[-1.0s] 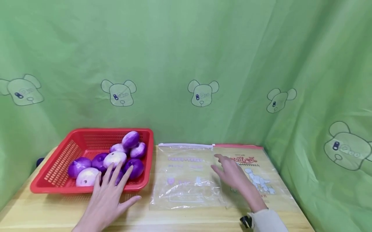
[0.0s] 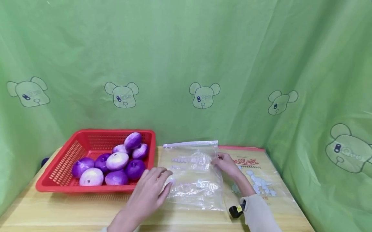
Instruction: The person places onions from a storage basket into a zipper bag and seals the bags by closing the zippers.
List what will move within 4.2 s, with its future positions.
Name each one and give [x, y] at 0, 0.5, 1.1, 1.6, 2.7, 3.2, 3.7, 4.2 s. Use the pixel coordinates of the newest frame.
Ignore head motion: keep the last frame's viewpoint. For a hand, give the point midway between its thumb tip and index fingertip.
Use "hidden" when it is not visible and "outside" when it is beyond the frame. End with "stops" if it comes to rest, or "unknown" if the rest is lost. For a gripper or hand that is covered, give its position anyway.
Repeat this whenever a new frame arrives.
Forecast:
clear bag with white zipper: [191, 175] [194, 173] [196, 167] [178, 165] [180, 177] stops
left hand: [181, 177] [192, 167] [180, 151] [166, 149] [176, 169] [177, 174] [164, 178] [166, 181]
right hand: [220, 158] [220, 148] [216, 150] [189, 184] [177, 170] [176, 171] [188, 174] [193, 176]

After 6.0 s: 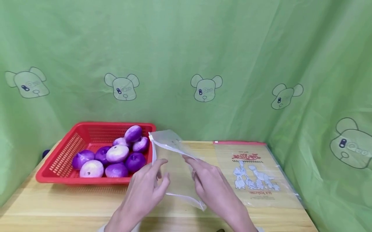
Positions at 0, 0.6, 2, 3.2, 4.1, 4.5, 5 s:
clear bag with white zipper: [177, 169] [186, 161] [195, 157] [192, 171] stops
left hand: [175, 167] [169, 173] [184, 171] [171, 170] [134, 149] stops
right hand: [198, 162] [221, 154] [201, 172] [207, 161] [205, 161] stops

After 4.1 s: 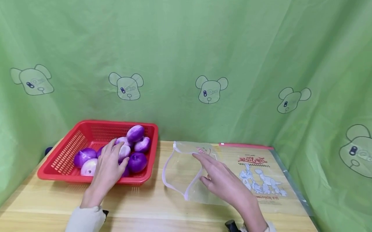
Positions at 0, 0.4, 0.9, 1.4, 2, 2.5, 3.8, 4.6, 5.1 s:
pale white-purple onion: [121, 151] [121, 151] [123, 150] [126, 148] [129, 147] [141, 149] [171, 174] [199, 179] [199, 180]
left hand: [135, 149] [134, 151] [134, 150] [136, 147] [139, 147] [151, 150] [180, 173] [178, 172] [172, 167]

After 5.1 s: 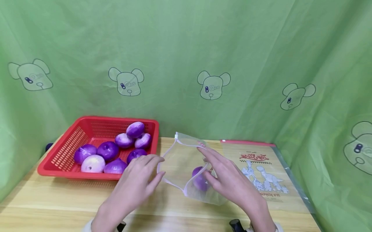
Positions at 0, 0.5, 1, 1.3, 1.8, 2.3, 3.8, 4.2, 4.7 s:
pale white-purple onion: [201, 179] [201, 178] [201, 178] [202, 179] [204, 179] [203, 179] [203, 179] [197, 175] [195, 173]
purple onion with pale end: [116, 168] [116, 168] [116, 168] [116, 168] [124, 167] [120, 167] [175, 162] [176, 165] [176, 168]
left hand: [174, 165] [151, 153] [140, 152] [132, 155] [134, 162] [133, 161] [179, 163] [183, 165] [184, 166]
right hand: [210, 158] [210, 158] [210, 158] [211, 158] [214, 159] [212, 158] [209, 159] [205, 160] [200, 159]

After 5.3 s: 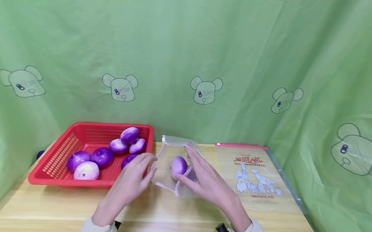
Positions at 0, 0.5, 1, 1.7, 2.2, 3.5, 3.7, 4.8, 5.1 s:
clear bag with white zipper: [180, 167] [176, 166] [188, 157] [206, 144] [206, 156] [189, 169] stops
pale white-purple onion: hidden hidden [198, 163] [210, 149] [211, 154] hidden hidden hidden hidden
purple onion with pale end: [179, 168] [178, 168] [188, 162] [212, 159] [212, 166] [190, 173] [191, 173] [190, 170] [192, 168]
dark purple onion: [130, 162] [130, 162] [134, 163] [133, 163] [133, 166] [156, 159] [166, 164] [179, 161] [182, 158]
left hand: [166, 162] [147, 159] [147, 160] [146, 160] [142, 163] [168, 159] [178, 164] [186, 176] [187, 177]
right hand: [191, 159] [189, 156] [209, 146] [231, 135] [226, 148] [199, 158] stops

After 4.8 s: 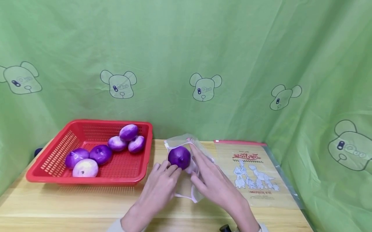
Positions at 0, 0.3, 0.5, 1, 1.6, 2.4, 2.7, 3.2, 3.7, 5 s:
purple onion with pale end: [189, 167] [192, 165] [192, 164] stops
dark purple onion: [179, 158] [182, 156] [183, 159] [195, 174] hidden hidden hidden hidden hidden hidden
whitish lilac onion: [85, 169] [85, 169] [85, 169] [85, 169] [85, 169] [88, 169] [88, 168] [89, 167] [89, 163] [123, 156]
left hand: [186, 173] [187, 173] [190, 175] [175, 161] [140, 146] [105, 156] [101, 163] [101, 161] [101, 158] [134, 152]

